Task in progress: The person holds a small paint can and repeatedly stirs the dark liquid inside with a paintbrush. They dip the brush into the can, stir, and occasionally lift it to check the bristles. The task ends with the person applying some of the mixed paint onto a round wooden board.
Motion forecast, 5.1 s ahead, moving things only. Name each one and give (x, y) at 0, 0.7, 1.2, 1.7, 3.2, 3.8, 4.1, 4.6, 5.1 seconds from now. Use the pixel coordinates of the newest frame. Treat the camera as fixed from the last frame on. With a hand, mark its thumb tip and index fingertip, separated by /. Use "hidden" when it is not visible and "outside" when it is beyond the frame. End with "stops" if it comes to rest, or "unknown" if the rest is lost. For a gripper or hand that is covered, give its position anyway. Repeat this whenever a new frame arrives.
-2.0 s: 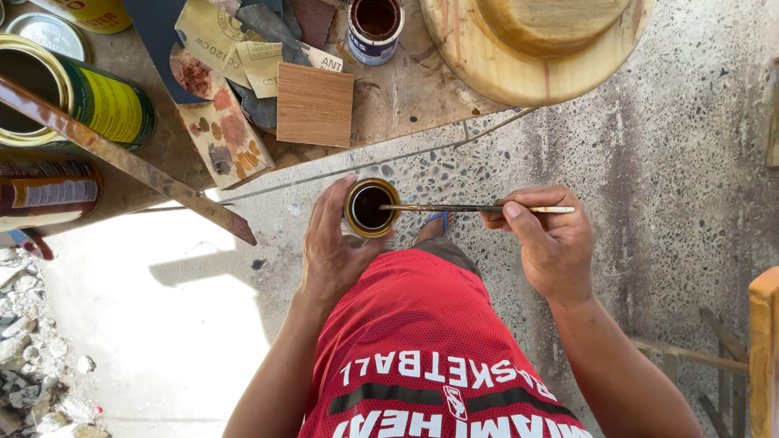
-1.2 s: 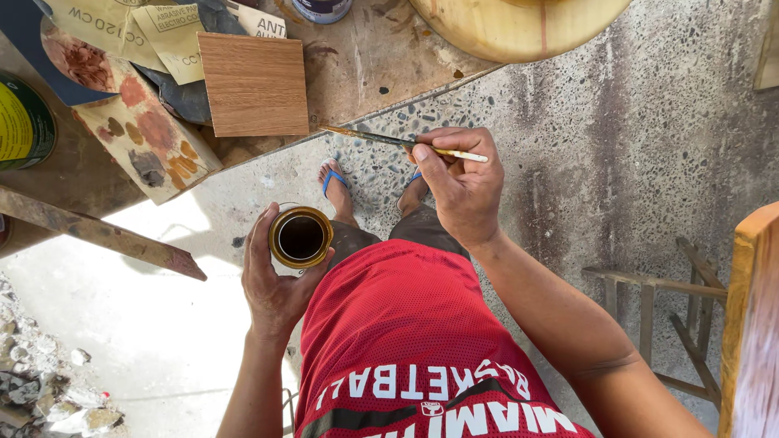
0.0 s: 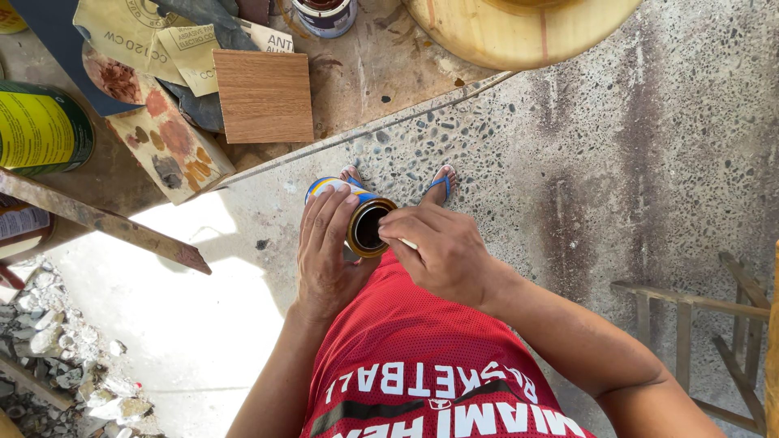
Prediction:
small blue paint can with gold rim: (363, 221) (388, 210) (383, 204) (384, 199) (386, 181) (386, 184) (377, 195) (380, 182) (377, 128)
thin paintbrush: (402, 240) (474, 207) (514, 210) (496, 230) (511, 184) outside outside outside outside
left hand: (381, 238)/(353, 196) (393, 232)/(369, 177) (399, 230)/(361, 171) (400, 223)/(363, 165) (397, 201)/(364, 148) (402, 204)/(354, 146) (394, 213)/(347, 159) (399, 202)/(347, 141) (409, 156)/(340, 88)
right hand: (388, 243)/(387, 234) (496, 212)/(503, 204) (552, 214)/(567, 206) (523, 251)/(532, 259) (546, 199)/(550, 194) outside outside outside outside

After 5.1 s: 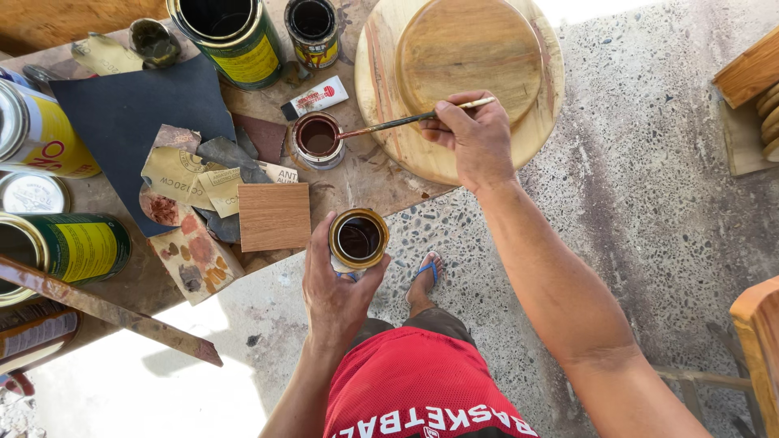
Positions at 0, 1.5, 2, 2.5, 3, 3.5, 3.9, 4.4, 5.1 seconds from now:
small blue paint can with gold rim: (359, 240) (473, 343) (542, 387) (579, 363) (579, 355) (582, 374) (622, 417) (618, 415) (616, 412)
thin paintbrush: (415, 118) (510, 384) (592, 433) (626, 427) (631, 425) (637, 437) outside outside outside
left hand: (385, 259)/(331, 213) (461, 361)/(485, 319) (535, 402)/(563, 359) (610, 387)/(643, 334) (600, 380)/(631, 328) (585, 391)/(622, 343) (600, 433)/(658, 401) (597, 432)/(654, 398) (590, 425)/(650, 394)
right hand: (442, 98)/(449, 96) (495, 379)/(502, 380) (579, 429)/(586, 431) (621, 431)/(614, 422) (627, 425)/(622, 418) (631, 429)/(632, 428) outside outside outside

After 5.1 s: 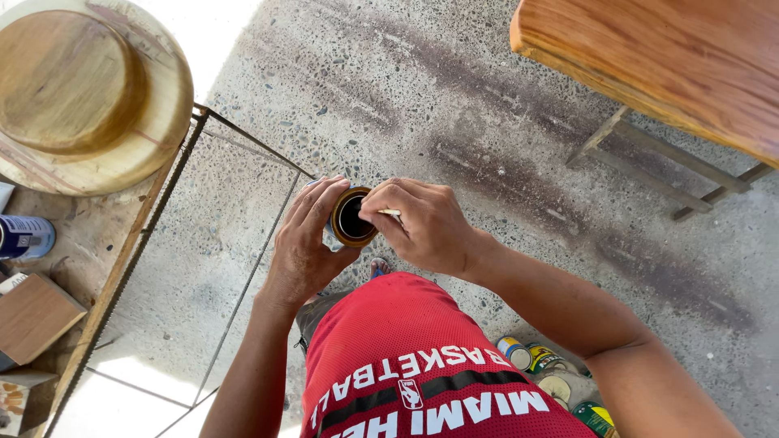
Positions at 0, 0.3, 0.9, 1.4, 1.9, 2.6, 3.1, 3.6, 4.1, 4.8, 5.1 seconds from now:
small blue paint can with gold rim: (353, 217) (353, 219) (347, 218) (351, 215) (278, 250) (197, 272) (196, 273) (200, 271) (204, 274) (191, 263) (193, 263)
thin paintbrush: (385, 212) (381, 217) (377, 215) (378, 227) (295, 259) (205, 277) (194, 279) (198, 277) (211, 277) (264, 248) (281, 245)
left hand: (362, 243)/(345, 181) (364, 243)/(346, 182) (361, 245)/(342, 184) (358, 246)/(354, 186) (286, 274)/(279, 215) (216, 296)/(182, 239) (215, 298)/(180, 239) (218, 297)/(185, 238) (220, 300)/(186, 241) (212, 294)/(169, 236) (216, 292)/(171, 236)
right hand: (364, 218)/(368, 210) (362, 222)/(368, 213) (362, 223)/(368, 213) (358, 229)/(368, 222) (279, 261)/(284, 253) (195, 282)/(189, 274) (180, 280)/(178, 275) (182, 279)/(182, 270) (194, 282)/(198, 276) (290, 240)/(298, 231) (305, 235)/(313, 228)

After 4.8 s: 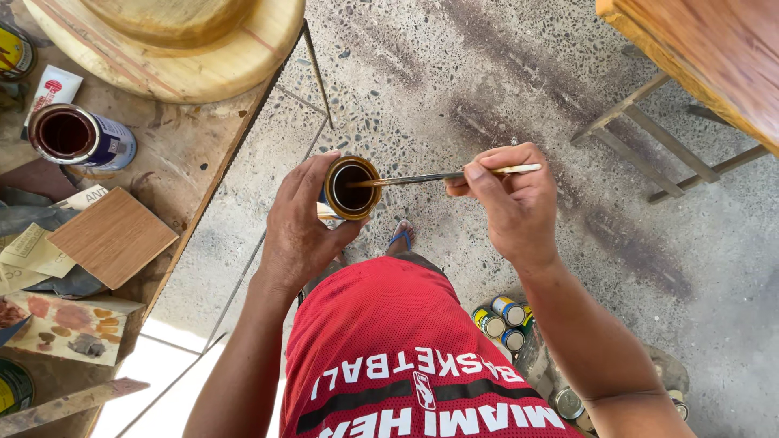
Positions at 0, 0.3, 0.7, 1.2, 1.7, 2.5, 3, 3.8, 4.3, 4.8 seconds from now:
small blue paint can with gold rim: (351, 187) (350, 187) (351, 185) (340, 184) (337, 178) (249, 174) (209, 188) (220, 202) (220, 199) (198, 189)
thin paintbrush: (443, 176) (462, 175) (436, 187) (435, 188) (456, 166) (334, 108) (111, 16) (32, 48) (34, 71) (79, 33)
left hand: (363, 223)/(337, 154) (365, 221)/(336, 155) (361, 214)/(331, 152) (357, 217)/(324, 151) (355, 206)/(314, 148) (281, 190)/(209, 154) (244, 197)/(156, 176) (262, 205)/(168, 191) (262, 204)/(170, 189) (240, 189)/(141, 179)
right hand: (480, 169)/(490, 160) (499, 166)/(509, 158) (464, 194)/(474, 183) (461, 202)/(469, 204) (495, 167)/(506, 162) (362, 93)/(363, 80) outside (23, 35)/(35, 24) (17, 57)/(21, 49) outside

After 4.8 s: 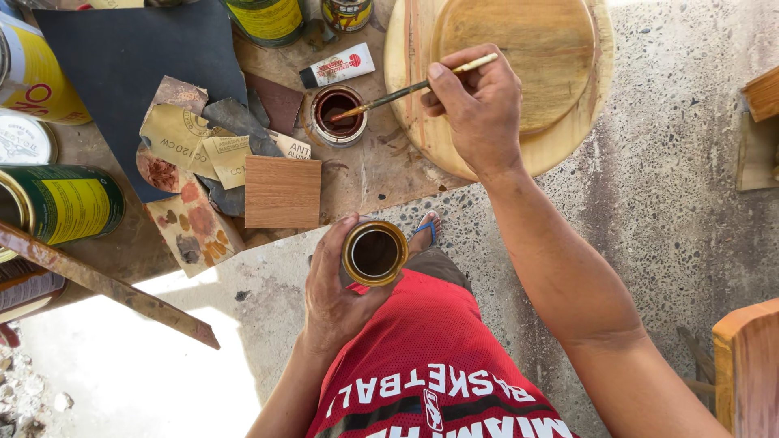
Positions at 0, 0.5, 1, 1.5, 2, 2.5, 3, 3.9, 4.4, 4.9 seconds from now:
small blue paint can with gold rim: (375, 253) (372, 206) (421, 237) (439, 261) (441, 264) (437, 270) (439, 270) (434, 270) stops
thin paintbrush: (414, 88) (485, 109) (456, 261) (476, 279) (481, 290) (471, 299) (476, 301) (469, 298) (473, 295) (469, 287)
left hand: (396, 273)/(351, 218) (399, 232)/(347, 172) (416, 261)/(418, 206) (432, 288)/(442, 232) (433, 293)/(445, 236) (431, 295)/(441, 240) (433, 297)/(441, 240) (431, 292)/(438, 239) stops
right hand: (436, 67)/(444, 65) (534, 93)/(535, 93) (448, 260)/(451, 257) (459, 280)/(465, 276) (460, 289)/(471, 287) (458, 295)/(463, 293) (455, 293)/(466, 291) (453, 293)/(460, 290) (455, 291)/(460, 286) (454, 288)/(460, 282)

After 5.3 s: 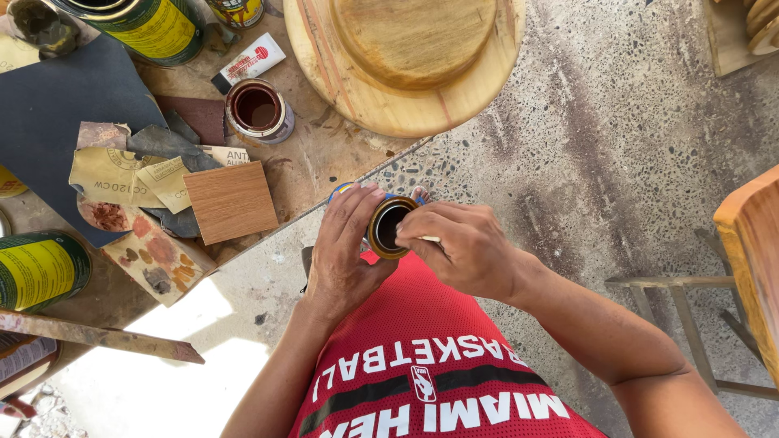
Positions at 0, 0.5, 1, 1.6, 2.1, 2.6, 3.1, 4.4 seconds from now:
small blue paint can with gold rim: (388, 225) (387, 219) (381, 210) (376, 207) (369, 205) (360, 213) (369, 219) (345, 215)
thin paintbrush: (422, 237) (425, 232) (471, 192) (487, 197) (498, 204) (461, 217) (400, 241) (369, 213)
left hand: (396, 250)/(381, 193) (389, 244)/(378, 186) (389, 234)/(360, 177) (388, 229)/(355, 172) (391, 227)/(349, 174) (367, 236)/(338, 180) (374, 245)/(361, 186) (350, 249)/(352, 178)
right hand: (406, 239)/(407, 232) (402, 232)/(408, 221) (507, 182)/(514, 174) (522, 197)/(533, 185) (531, 210)/(542, 199) (491, 224)/(496, 219) (387, 238)/(387, 231) (376, 237)/(363, 225)

